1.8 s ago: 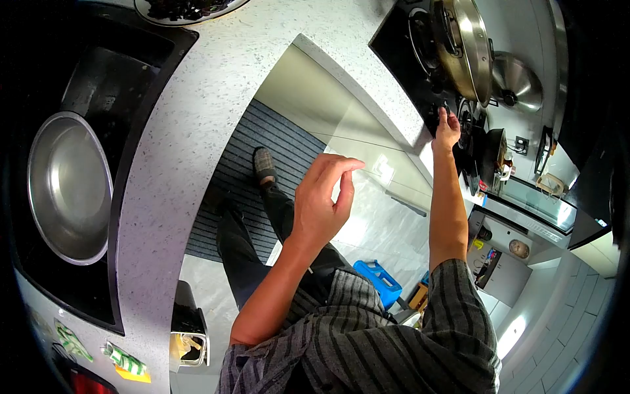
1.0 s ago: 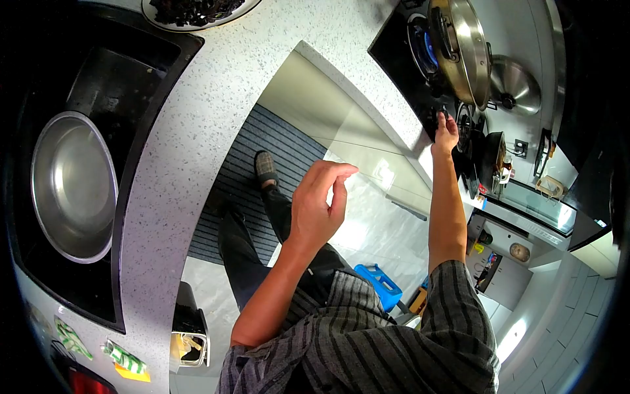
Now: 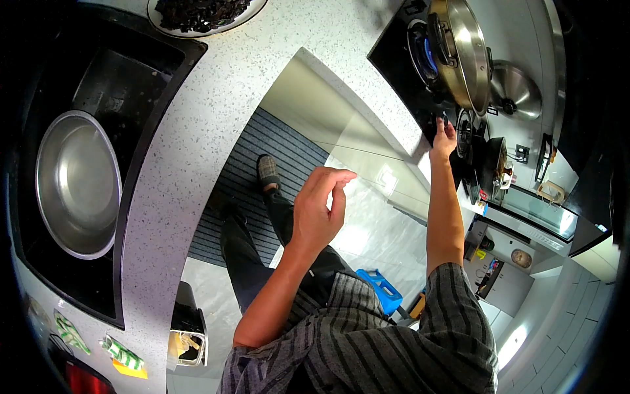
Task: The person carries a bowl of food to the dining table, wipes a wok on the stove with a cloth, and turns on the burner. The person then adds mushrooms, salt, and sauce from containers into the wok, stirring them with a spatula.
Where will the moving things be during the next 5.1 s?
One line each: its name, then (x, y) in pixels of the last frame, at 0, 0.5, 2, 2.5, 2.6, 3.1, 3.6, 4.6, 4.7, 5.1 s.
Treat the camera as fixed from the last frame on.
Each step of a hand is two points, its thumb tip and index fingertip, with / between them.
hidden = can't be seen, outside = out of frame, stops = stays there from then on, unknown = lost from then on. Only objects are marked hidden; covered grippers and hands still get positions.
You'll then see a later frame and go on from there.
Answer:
left hand: (341, 183)/(350, 176) (344, 186)/(353, 179) (274, 132)/(307, 107) (201, 27)/(214, 21) (214, 7)/(226, 5) outside (222, 9)/(244, 1) (194, 20)/outside (198, 26)/(229, 4) (220, 2)/outside

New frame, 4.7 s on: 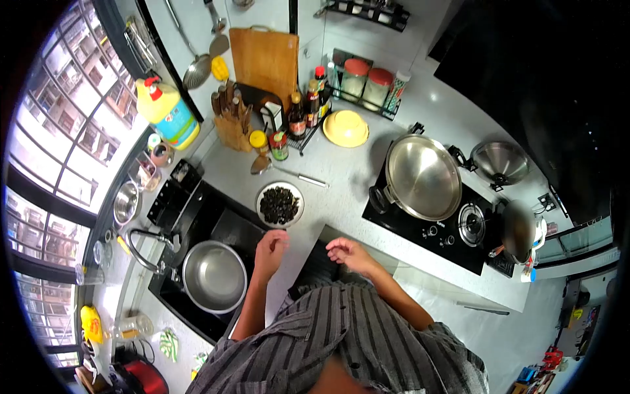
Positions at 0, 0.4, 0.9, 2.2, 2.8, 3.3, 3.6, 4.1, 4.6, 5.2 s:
left hand: (279, 241)/(284, 235) (282, 236)/(286, 232) (269, 249)/(274, 255) (307, 244)/(313, 242) (317, 238)/(322, 235) (307, 216)/(313, 213) (306, 213)/(312, 210) (307, 186)/(300, 174) (299, 119)/(287, 108) (303, 101)/(294, 92)
right hand: (332, 251)/(327, 249) (335, 247)/(330, 245) (332, 256)/(326, 254) (359, 251)/(355, 246) (368, 237)/(365, 230) (347, 221)/(345, 216) (343, 215)/(341, 210) (393, 96)/(408, 96) (393, 80)/(409, 79) (400, 78)/(418, 76)

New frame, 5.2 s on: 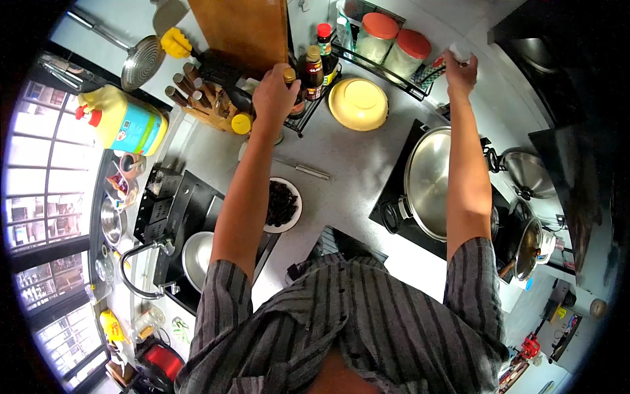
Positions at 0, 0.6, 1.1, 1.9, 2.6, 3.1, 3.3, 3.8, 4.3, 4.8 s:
green patterned bottle with white cap: (444, 64) (405, 91) (322, 121) (321, 114) (320, 113) (321, 112) (320, 112) (320, 112) (320, 113) (332, 106)
clear seasoning jar with red lid: (406, 54) (406, 54) (406, 54) (406, 54) (409, 52) (411, 52) (421, 57) (427, 62) stops
left hand: (297, 81)/(284, 67) (298, 76)/(286, 69) (297, 79)/(282, 65) (328, 116)/(317, 97) (327, 117)/(314, 97) (326, 119)/(314, 97) (327, 119)/(314, 96) (327, 118)/(314, 97) (331, 120)/(312, 98) (347, 113)/(328, 88)
right hand: (442, 52)/(467, 53) (409, 89)/(429, 66) (316, 121)/(329, 106) (329, 125)/(335, 98) (395, 53)/(433, 48) (398, 51)/(435, 47) (407, 55)/(443, 52) (414, 60)/(451, 58) (415, 61)/(456, 60) (430, 88)/(454, 79)

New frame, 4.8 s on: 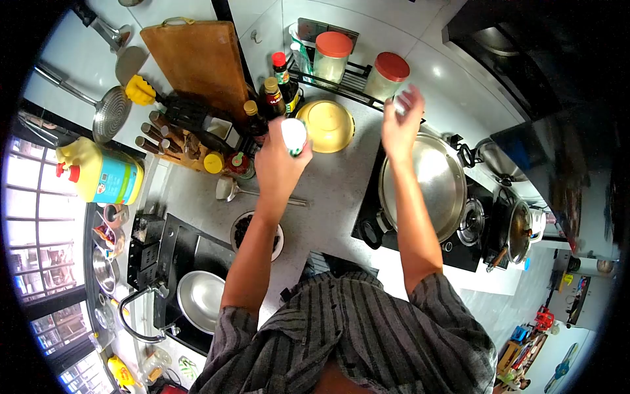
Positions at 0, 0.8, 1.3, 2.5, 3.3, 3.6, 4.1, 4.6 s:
green patterned bottle with white cap: (293, 138) (370, 48) (370, 50) (358, 67) stops
left hand: (309, 142)/(286, 122) (376, 56)/(362, 34) (376, 60)/(361, 34) (343, 59)/(321, 24) (267, 26)/(261, 19) (320, 171)/(321, 166) (318, 223)/(326, 228) (315, 273)/(318, 280)
right hand: (388, 102)/(412, 87) (390, 196)/(397, 170) (394, 189)/(400, 167) (402, 189)/(406, 168) (399, 198)/(397, 184) (380, 219)/(376, 208) (345, 282)/(340, 272) (348, 318)/(343, 310)

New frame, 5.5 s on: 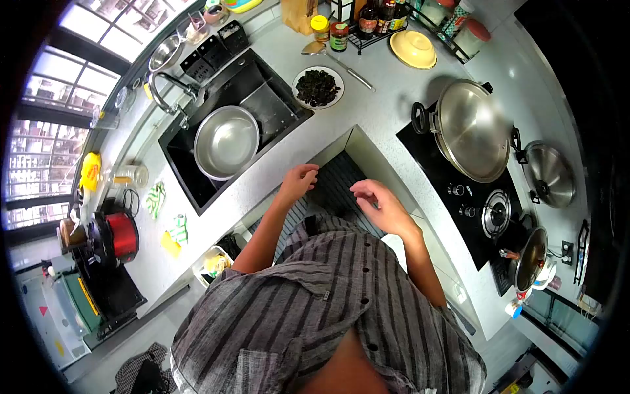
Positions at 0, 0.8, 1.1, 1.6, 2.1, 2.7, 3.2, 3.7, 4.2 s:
left hand: (315, 171)/(317, 169) (297, 151)/(302, 154) (295, 154)/(298, 157) (317, 166)/(316, 170) (331, 185)/(329, 186) (407, 123)/(407, 128) (377, 129)/(379, 135) (317, 139)/(320, 139) (304, 108)/(300, 105)
right hand: (360, 200)/(356, 189) (350, 191)/(350, 181) (354, 195)/(354, 189) (373, 230)/(375, 224) (411, 232)/(412, 227) (427, 225)/(427, 222) (424, 225)/(430, 221) (401, 209)/(400, 205) (401, 216)/(402, 210)

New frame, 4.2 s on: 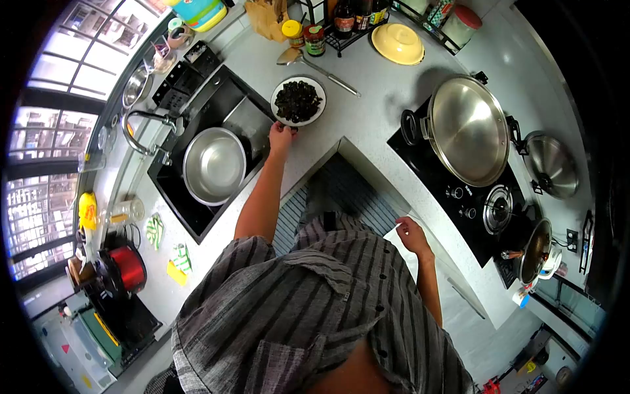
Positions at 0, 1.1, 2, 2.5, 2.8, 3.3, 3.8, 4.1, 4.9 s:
white plate with yellow underside: (298, 101) (277, 90) (345, 69) (470, 108) (480, 111) (488, 105) (503, 107) (499, 110) (388, 55)
pile of chopped dark mushrooms: (297, 101) (288, 93) (352, 75) (461, 108) (466, 116) (466, 134) (460, 139) stops
long steel spatula: (319, 69) (335, 78) (422, 86) (504, 154) (499, 137) (496, 152) (496, 148) (502, 149) (469, 117)
left hand: (286, 123)/(283, 120) (266, 117)/(265, 102) (318, 87)/(322, 68) (448, 113)/(452, 90) (463, 112)/(463, 89) (470, 101)/(479, 81) (484, 98)/(499, 84) (480, 100)/(495, 87) (356, 74)/(353, 61)
right hand: (398, 228)/(398, 221) (341, 94)/(342, 78) (436, 131)/(437, 131) (500, 191)/(499, 191) (501, 169)/(505, 164) (499, 187)/(503, 177) (494, 182)/(499, 174) (498, 184)/(504, 175) (467, 167)/(472, 151)

